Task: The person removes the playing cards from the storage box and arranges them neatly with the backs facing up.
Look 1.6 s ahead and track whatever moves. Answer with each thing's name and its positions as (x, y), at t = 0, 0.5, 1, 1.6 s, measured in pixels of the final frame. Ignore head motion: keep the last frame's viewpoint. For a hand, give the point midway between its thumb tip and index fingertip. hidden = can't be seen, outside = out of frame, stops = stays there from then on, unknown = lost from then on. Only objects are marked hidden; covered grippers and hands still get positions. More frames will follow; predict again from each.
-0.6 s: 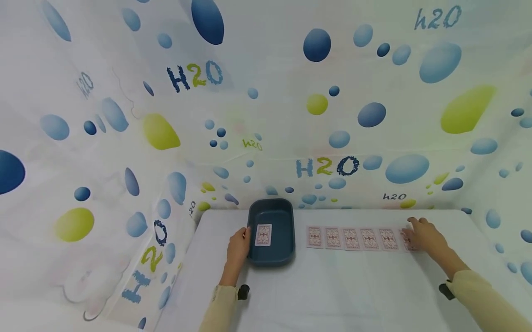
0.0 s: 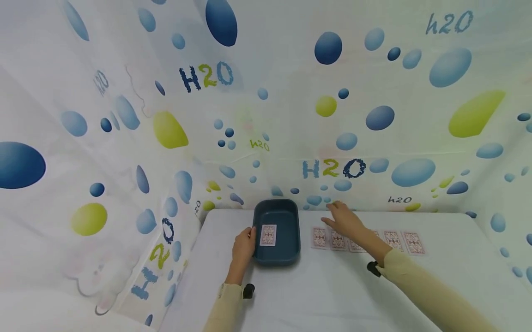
right hand: (319, 213) (264, 227) (261, 233) (265, 224)

